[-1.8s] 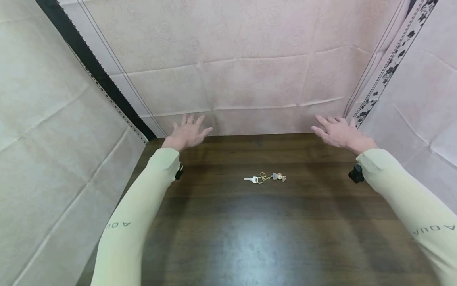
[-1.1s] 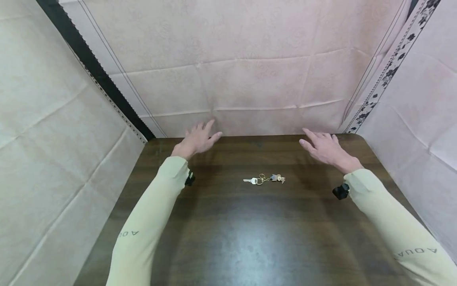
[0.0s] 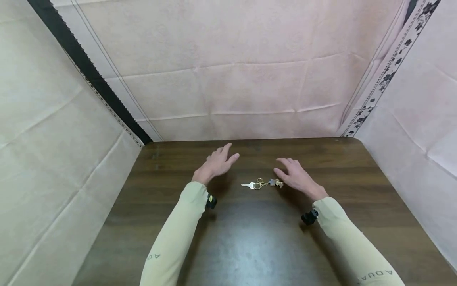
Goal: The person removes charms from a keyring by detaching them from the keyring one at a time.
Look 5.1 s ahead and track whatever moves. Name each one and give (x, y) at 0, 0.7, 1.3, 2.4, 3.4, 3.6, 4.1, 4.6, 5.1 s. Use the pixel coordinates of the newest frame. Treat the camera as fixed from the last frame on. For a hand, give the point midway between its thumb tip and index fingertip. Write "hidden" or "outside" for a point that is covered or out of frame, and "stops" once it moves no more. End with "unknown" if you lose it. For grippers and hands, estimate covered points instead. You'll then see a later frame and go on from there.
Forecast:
silver key on a gold keyring: (251, 185) (251, 185) (255, 184) (255, 184) (261, 183) (262, 183) (265, 181) (264, 184) (262, 183)
small colorful figurine charm: (276, 183) hidden hidden hidden hidden hidden (275, 191) (272, 201) (274, 201)
left hand: (234, 148) (248, 165) (255, 183) (256, 186) (260, 187) stops
right hand: (273, 165) (264, 178) (262, 185) (263, 183) (262, 183) (262, 183) (265, 178) stops

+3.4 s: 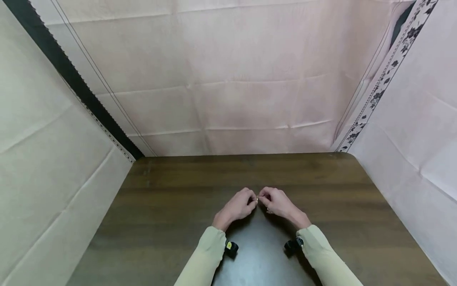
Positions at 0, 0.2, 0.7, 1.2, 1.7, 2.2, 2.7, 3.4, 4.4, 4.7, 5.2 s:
small colorful figurine charm: hidden hidden (270, 208) (266, 220) (268, 220) (271, 216) (272, 217) (258, 214) stops

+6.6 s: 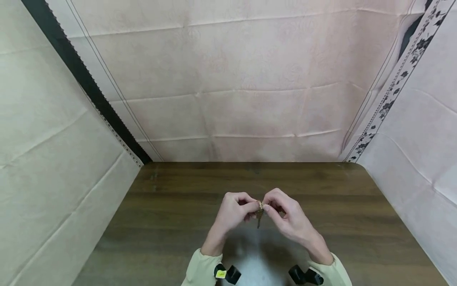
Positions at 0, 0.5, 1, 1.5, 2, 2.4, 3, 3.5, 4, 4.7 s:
silver key on a gold keyring: (259, 214) (260, 214) (257, 211) (258, 212) (259, 215) (256, 204) (251, 209) (244, 216) (237, 215) (234, 215)
small colorful figurine charm: (265, 221) (264, 218) (265, 216) (266, 215) (265, 217) (267, 213) (274, 217) (279, 217) (283, 218) (287, 216)
left hand: (258, 205) (258, 204) (257, 204) (258, 203) (257, 204) (255, 202) (250, 204) (243, 206) (235, 206) (232, 207)
right hand: (262, 208) (262, 207) (260, 208) (261, 207) (262, 207) (267, 204) (274, 206) (279, 205) (282, 206) (284, 202)

